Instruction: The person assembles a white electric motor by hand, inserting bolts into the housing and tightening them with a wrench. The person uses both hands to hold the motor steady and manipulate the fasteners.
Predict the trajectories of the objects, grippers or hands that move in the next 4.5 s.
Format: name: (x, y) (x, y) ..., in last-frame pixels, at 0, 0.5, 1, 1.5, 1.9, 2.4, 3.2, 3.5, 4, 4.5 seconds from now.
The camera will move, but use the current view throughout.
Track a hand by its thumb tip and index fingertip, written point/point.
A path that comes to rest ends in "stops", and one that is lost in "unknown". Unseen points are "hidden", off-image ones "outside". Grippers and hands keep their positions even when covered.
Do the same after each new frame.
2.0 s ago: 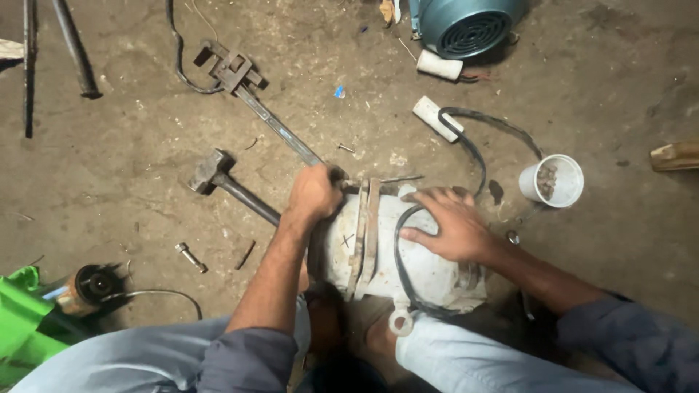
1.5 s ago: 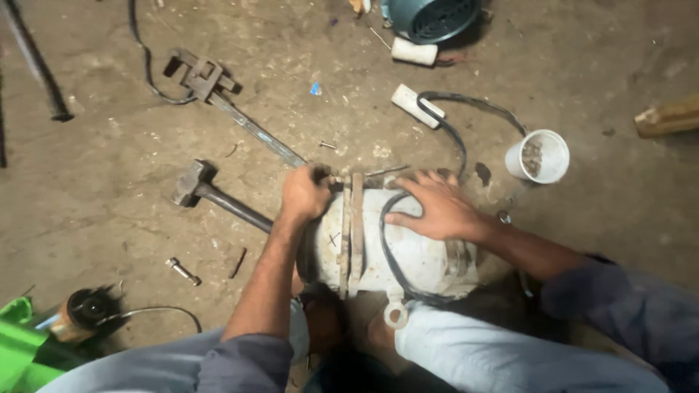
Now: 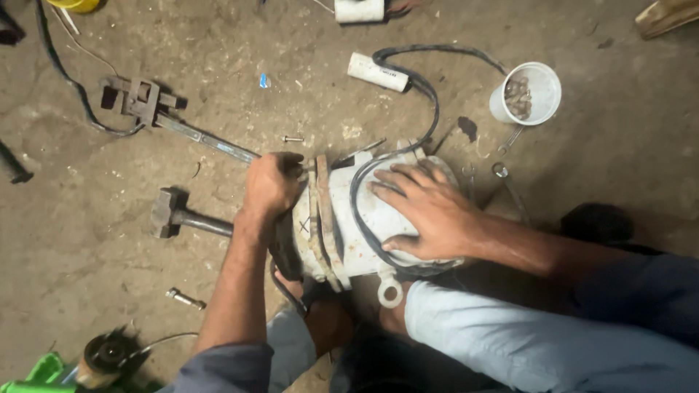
small steel bolt: (305, 171) (312, 151) (320, 130) hidden hidden hidden hidden hidden hidden hidden
left hand: (299, 175)/(298, 160) (302, 163)/(302, 159) (315, 133)/(313, 122) (297, 135)/(296, 130) (295, 140)/(295, 133) (342, 123)/(339, 117) (346, 122)/(344, 119) (345, 120)/(344, 107) (351, 113)/(353, 110) (357, 129)/(351, 126)
right hand: (390, 248)/(374, 188) (400, 229)/(381, 167) (412, 195)/(395, 139) (385, 189)/(371, 132) (386, 200)/(372, 143) (423, 191)/(403, 133) (441, 181)/(420, 123) (434, 187)/(413, 131) (435, 194)/(415, 136) (435, 203)/(418, 147)

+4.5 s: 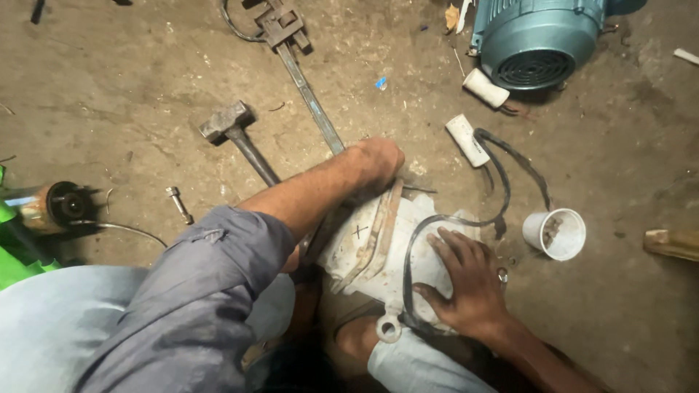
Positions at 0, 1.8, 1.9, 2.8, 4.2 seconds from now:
left hand: (385, 181)/(381, 175) (387, 167)/(389, 162) (383, 169)/(384, 165) (355, 191)/(351, 189) (344, 185)/(346, 184)

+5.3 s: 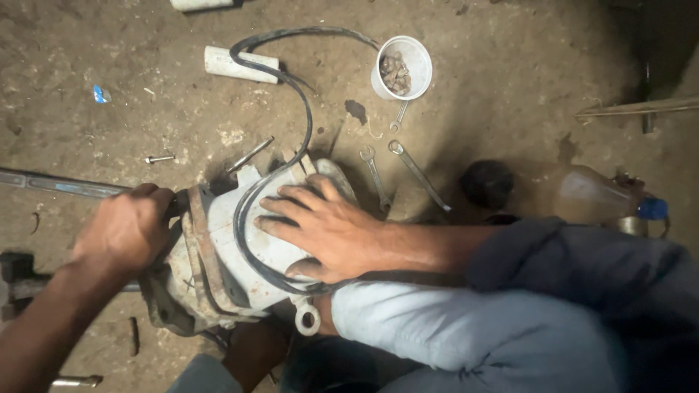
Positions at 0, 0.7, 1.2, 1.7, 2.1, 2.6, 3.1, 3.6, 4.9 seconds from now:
white electric motor with black cable: (249, 249) (249, 249) (249, 249) (249, 249) (249, 249) (249, 249) (249, 249) (249, 249) (237, 236)
left hand: (158, 221)/(165, 207) (169, 206)/(173, 200) (185, 172)/(195, 190) (199, 174)/(197, 180) (196, 172)/(191, 180) (188, 174)/(190, 182) (187, 174)/(192, 185) (180, 171)/(187, 178) (162, 255)/(153, 236)
right hand: (296, 274)/(262, 223) (297, 268)/(262, 217) (292, 262)/(257, 210) (293, 257)/(260, 204) (297, 257)/(265, 205) (295, 257)/(263, 205) (295, 255)/(262, 204) (290, 251)/(254, 201) (294, 233)/(255, 184)

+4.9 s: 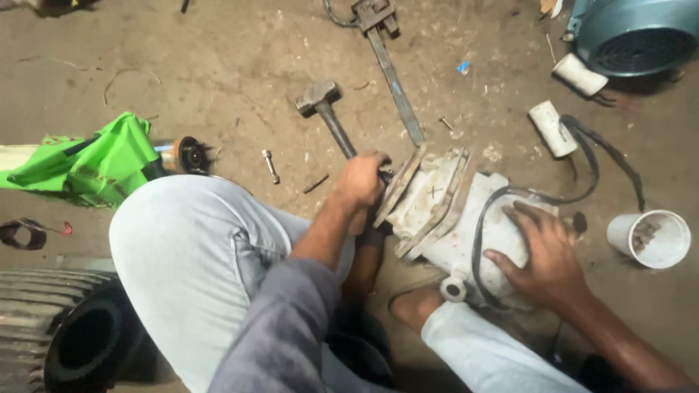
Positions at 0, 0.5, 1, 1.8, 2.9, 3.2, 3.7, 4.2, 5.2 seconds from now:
white electric motor with black cable: (475, 221) (483, 213) (501, 195) hidden (496, 191) (497, 191) hidden hidden (487, 208)
left hand: (378, 177)/(386, 163) (389, 182)/(403, 164) (400, 170)/(410, 161) (387, 144)/(390, 139) (408, 147)/(414, 147) (410, 149)/(406, 156) unknown
right hand: (490, 256)/(508, 208) (526, 219)/(539, 188) (550, 185)/(555, 179) (521, 94)/(528, 91) (544, 167)/(546, 163) (549, 176)/(552, 170) unknown

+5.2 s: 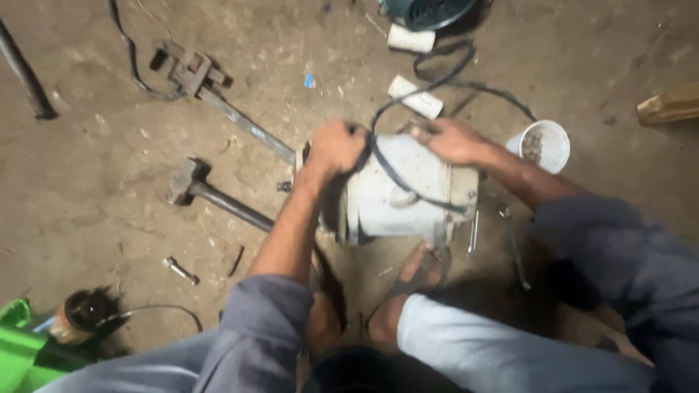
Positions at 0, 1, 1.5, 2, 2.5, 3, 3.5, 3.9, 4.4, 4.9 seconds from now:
white electric motor with black cable: (391, 188) (378, 230) (376, 241) stops
small steel bolt: hidden hidden (330, 184) (328, 182) (332, 184) (321, 149) (447, 211) (451, 213) hidden hidden
left hand: (365, 133)/(359, 136) (361, 233)/(366, 215) (356, 223)/(353, 214) (321, 187)/(314, 178) (324, 179)/(321, 179) (316, 150)/(313, 158) (441, 213)/(432, 205) (425, 211)/(404, 191) (419, 197)/(401, 195) (416, 202)/(400, 195)
right hand: (416, 135)/(423, 130) (429, 232)/(418, 200) (421, 235)/(425, 206) (422, 233)/(425, 205) (424, 232)/(427, 205) (424, 234)/(437, 201) (445, 221)/(446, 202) (450, 219)/(452, 203) (516, 177)/(520, 172) (540, 177)/(531, 155)

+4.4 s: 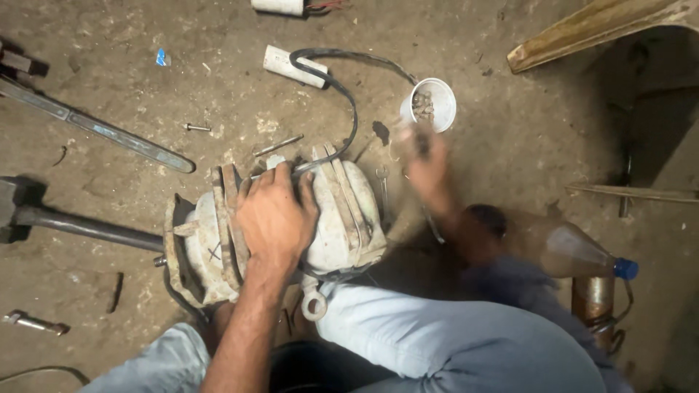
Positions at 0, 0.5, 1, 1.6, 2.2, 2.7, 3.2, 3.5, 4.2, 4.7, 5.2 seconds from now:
left hand: (307, 174)/(289, 175) (304, 180)/(286, 175) (303, 180)/(285, 174) (304, 180)/(285, 176) (303, 181)/(284, 178) (305, 180)/(285, 175) (305, 180)/(287, 175) (305, 180)/(288, 175) (312, 170)/(294, 164) (307, 157)/(301, 158) (305, 177)/(302, 166)
right hand: (405, 137)/(410, 130) (433, 133)/(422, 113) (428, 126)/(422, 110) (430, 129)/(429, 106) (426, 128)/(422, 104) (430, 129)/(424, 114) (428, 123)/(427, 110) (431, 120)/(432, 109) (414, 119)/(411, 112) (338, 188)/(342, 173) (330, 197)/(332, 181)

